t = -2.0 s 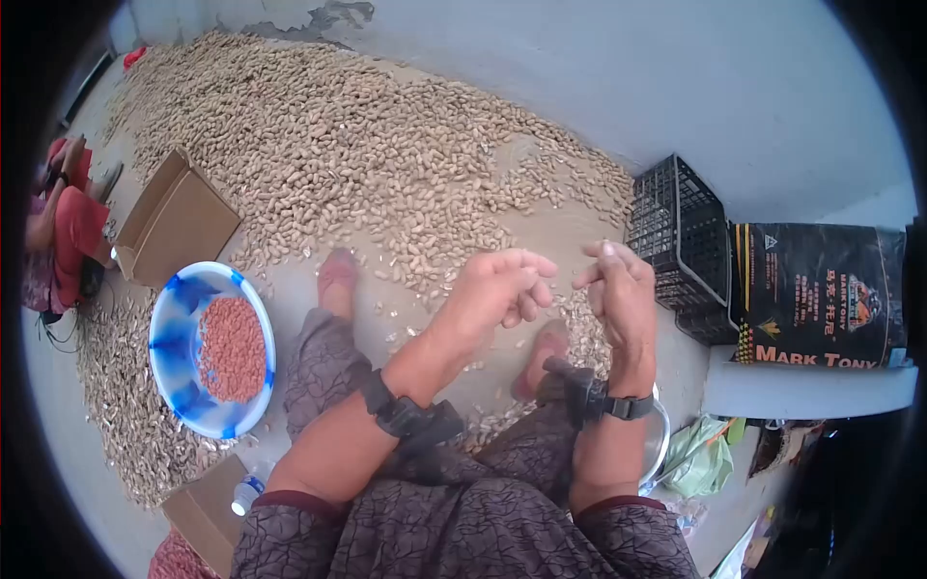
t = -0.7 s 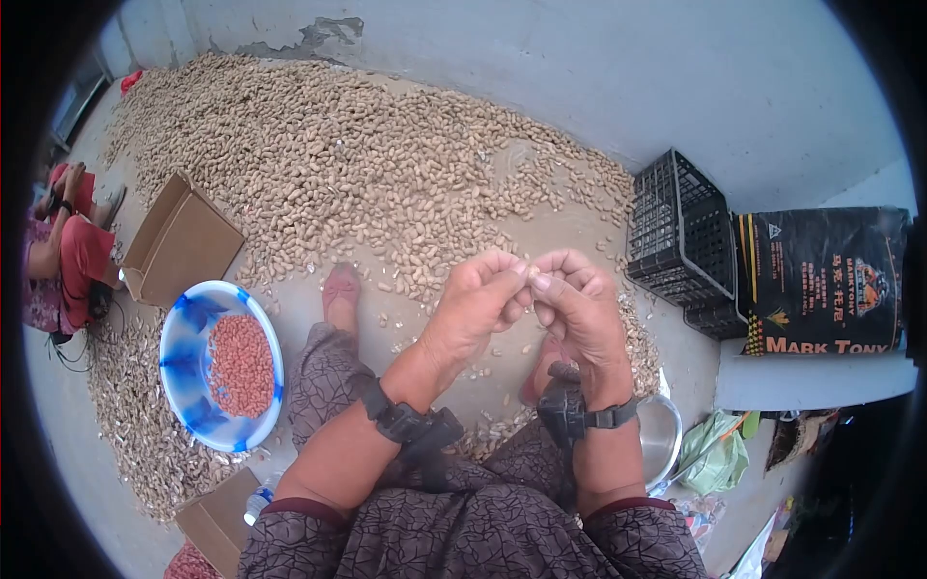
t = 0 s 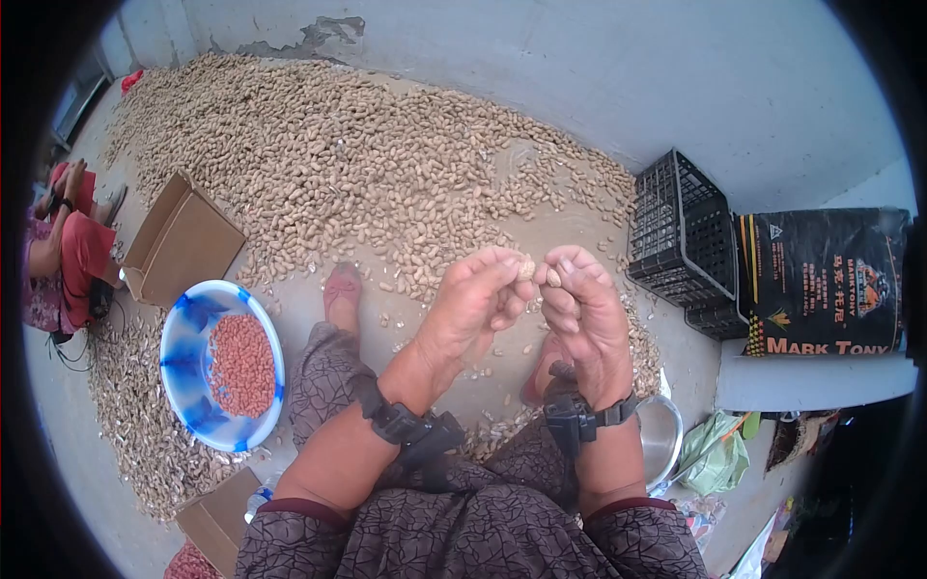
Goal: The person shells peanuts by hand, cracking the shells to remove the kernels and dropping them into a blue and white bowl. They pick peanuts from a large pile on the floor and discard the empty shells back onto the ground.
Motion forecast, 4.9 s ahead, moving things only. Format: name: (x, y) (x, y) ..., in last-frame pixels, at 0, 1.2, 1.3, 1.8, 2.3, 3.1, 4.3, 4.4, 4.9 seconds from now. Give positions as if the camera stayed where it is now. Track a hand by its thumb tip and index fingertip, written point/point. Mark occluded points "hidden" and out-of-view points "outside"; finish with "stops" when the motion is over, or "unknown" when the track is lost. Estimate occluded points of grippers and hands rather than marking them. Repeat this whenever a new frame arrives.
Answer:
peanut in shell: (527, 269) (528, 272) (535, 274) (534, 275) (533, 277) (537, 282) (541, 283) (540, 287) (538, 301)
left hand: (513, 259)/(524, 272) (512, 267)/(522, 266) (524, 271)/(535, 263) (537, 292)/(544, 279) (519, 283)/(521, 269) (533, 292)/(536, 281) (540, 292)/(549, 281) (540, 288)/(549, 278) (534, 312)/(549, 314)
right hand: (566, 263)/(554, 257) (559, 268)/(539, 254) (562, 264)/(537, 251) (549, 269)/(513, 278) (547, 280)/(536, 280) (553, 286)/(540, 285) (556, 285)/(545, 293) (551, 288)/(546, 292) (550, 306)/(545, 299)

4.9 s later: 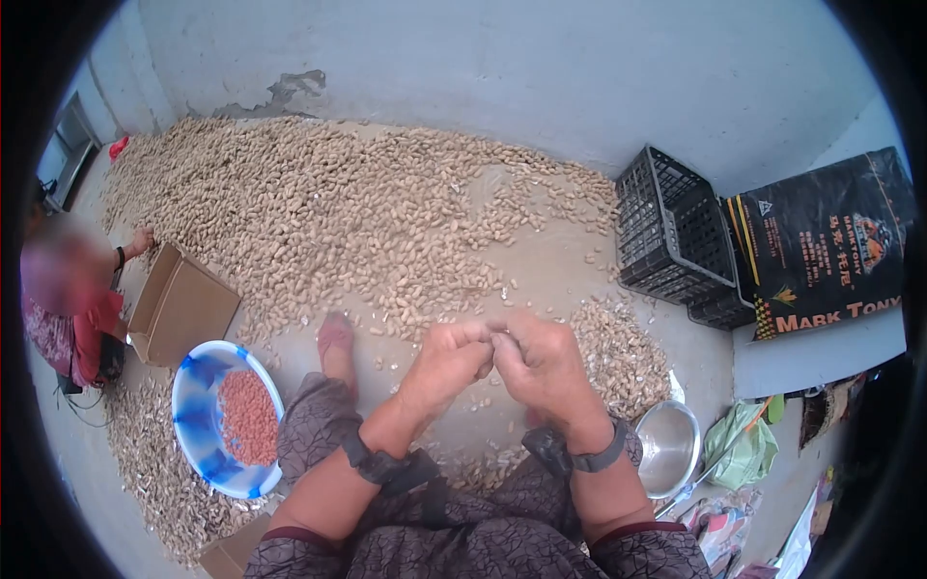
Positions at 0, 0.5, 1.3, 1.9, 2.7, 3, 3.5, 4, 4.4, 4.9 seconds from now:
peanut in shell: (492, 333) (530, 332) hidden hidden hidden hidden hidden hidden hidden hidden
peanut in shell: hidden hidden (516, 333) (514, 331) (495, 316) (496, 321) (496, 330) (494, 336) (497, 332) (494, 340)
left hand: (492, 345)/(509, 344) (492, 339)/(507, 349) (504, 337)/(511, 326) (508, 341)/(515, 316) (490, 326)/(500, 313) (491, 326)/(497, 324) (503, 342)/(496, 335) (497, 345)/(489, 339) (498, 346)/(489, 334) (488, 352)/(478, 344)
right hand: (502, 337)/(496, 331) (544, 328)/(542, 357) (540, 321)/(518, 333) (529, 336)/(525, 326) (502, 337)/(506, 328) (509, 322)/(508, 323) (510, 322)/(507, 326) (503, 331)/(503, 332) (511, 321)/(509, 327) (501, 329)/(500, 338)

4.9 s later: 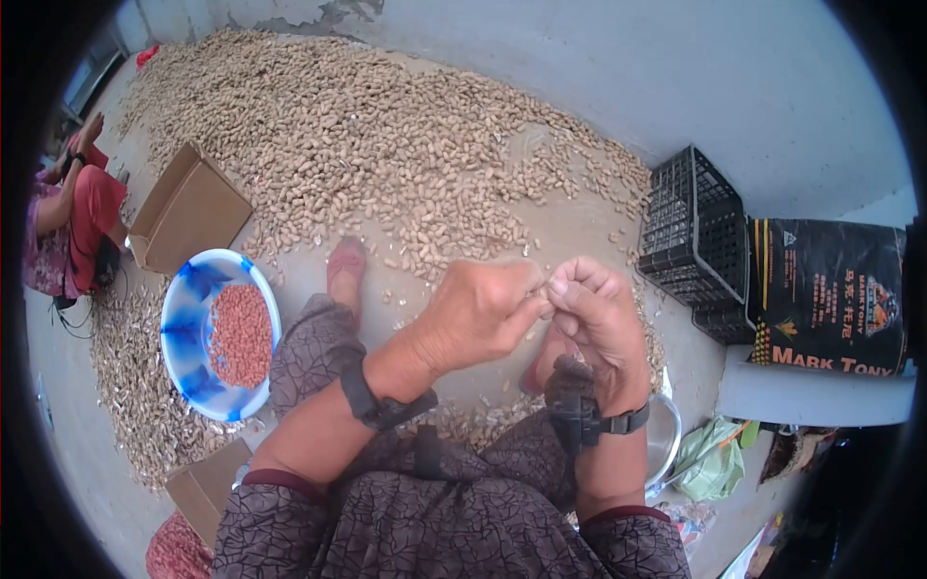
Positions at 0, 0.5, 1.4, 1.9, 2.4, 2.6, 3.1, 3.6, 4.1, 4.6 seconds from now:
peanut in shell: (546, 288) (548, 289) (534, 270) (612, 239) hidden hidden hidden hidden hidden hidden
left hand: (537, 300)/(528, 290) (544, 300)/(533, 290) (525, 262)/(530, 296) (517, 230)/(515, 265) (524, 239)/(519, 274) (527, 251)/(523, 285) (526, 270)/(523, 301) (528, 280)/(525, 309) (519, 284)/(518, 313) (524, 277)/(510, 303)
right hand: (558, 279)/(552, 288) (565, 276)/(548, 304) (548, 270)/(534, 294) (630, 230)/(631, 228) (600, 297)/(599, 302) (571, 319)/(570, 324) (555, 331)/(554, 332) (576, 329)/(568, 336) (600, 339)/(592, 341) (556, 338)/(554, 343)

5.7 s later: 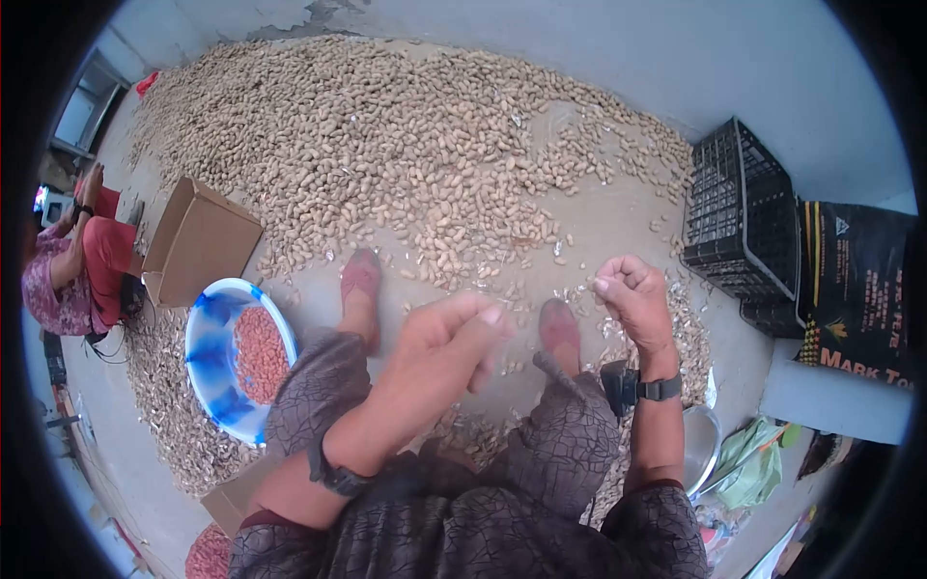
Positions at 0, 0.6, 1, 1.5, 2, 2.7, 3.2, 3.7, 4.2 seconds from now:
peanut in shell: (595, 282) (506, 311) (451, 304) (477, 287) (495, 296) (504, 296) (531, 290) (524, 274) hidden
left hand: (494, 307)/(510, 330) (503, 299)/(527, 337) (423, 269)/(481, 313) (467, 270)/(497, 310) (469, 271)/(506, 309) (500, 303)/(510, 315) (515, 291)/(510, 291) (500, 293)/(531, 294) (475, 267)/(504, 278)
right hand: (603, 276)/(605, 278) (504, 326)/(536, 328) (449, 350)/(445, 311) (482, 311)/(481, 305) (500, 312)/(495, 284) (524, 294)/(504, 266) (557, 273)/(538, 271) (523, 280)/(517, 280) (560, 278)/(534, 286)

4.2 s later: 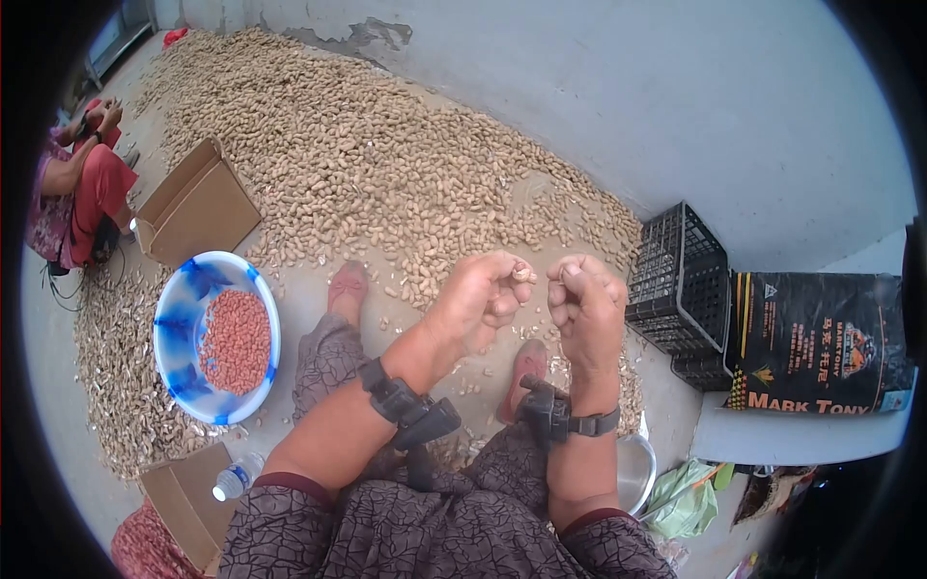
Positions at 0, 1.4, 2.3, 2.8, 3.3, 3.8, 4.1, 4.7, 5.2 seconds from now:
left hand: (512, 261)/(529, 271) (523, 261)/(534, 283) (533, 272)/(545, 288) (528, 260)/(544, 274) (524, 263)/(534, 271) (541, 277)/(561, 279) (546, 283)/(565, 275) (546, 297)/(563, 285) (550, 307)/(568, 288)
right hand: (570, 269)/(555, 272) (591, 261)/(545, 302) (547, 297)/(543, 263) (545, 281)/(545, 262) (525, 289)/(530, 267) (543, 285)/(539, 256) (539, 293)/(531, 263) (543, 297)/(536, 268) (544, 300)/(529, 279)

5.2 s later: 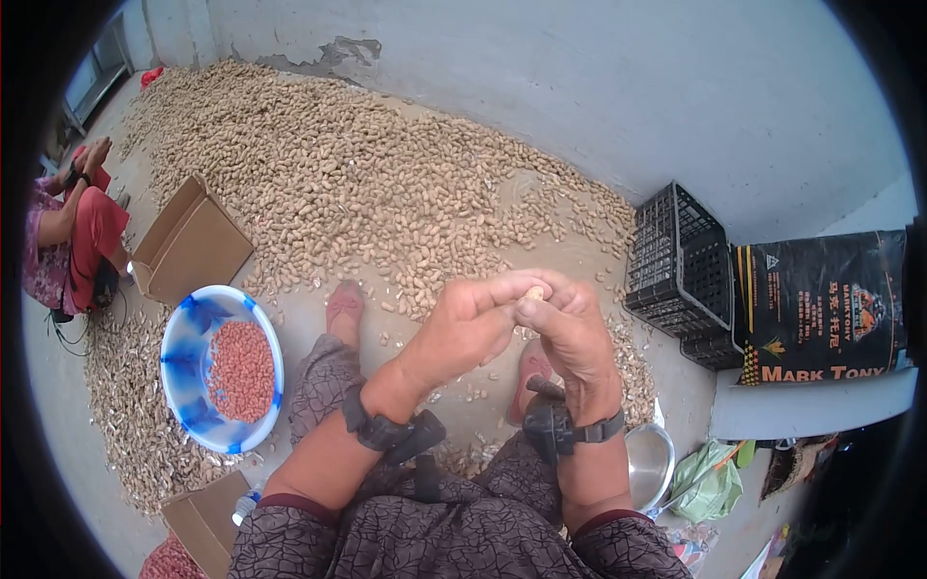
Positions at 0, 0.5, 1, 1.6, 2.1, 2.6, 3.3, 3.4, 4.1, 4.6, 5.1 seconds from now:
peanut in shell: (535, 294) (525, 290) (521, 290) (522, 294) (522, 292) (513, 284) (610, 242) (613, 263) hidden hidden hidden
left hand: (529, 309)/(548, 287) (532, 315)/(548, 286) (518, 294)/(541, 293) (510, 284)/(535, 296) (521, 298)/(535, 317) (494, 279)/(520, 286) (480, 256)/(517, 284) (484, 263)/(517, 289) (486, 292)/(512, 313) (484, 296)/(495, 323) (468, 296)/(477, 323)
right hand: (521, 303)/(506, 283) (513, 294)/(498, 288) (509, 284)/(497, 283) (505, 302)/(498, 271) (502, 301)/(488, 281) (499, 286)/(485, 276) (603, 245)/(587, 232) (608, 264)/(597, 254) (542, 365)/(539, 370) (539, 363)/(535, 372) (552, 336)/(556, 339)

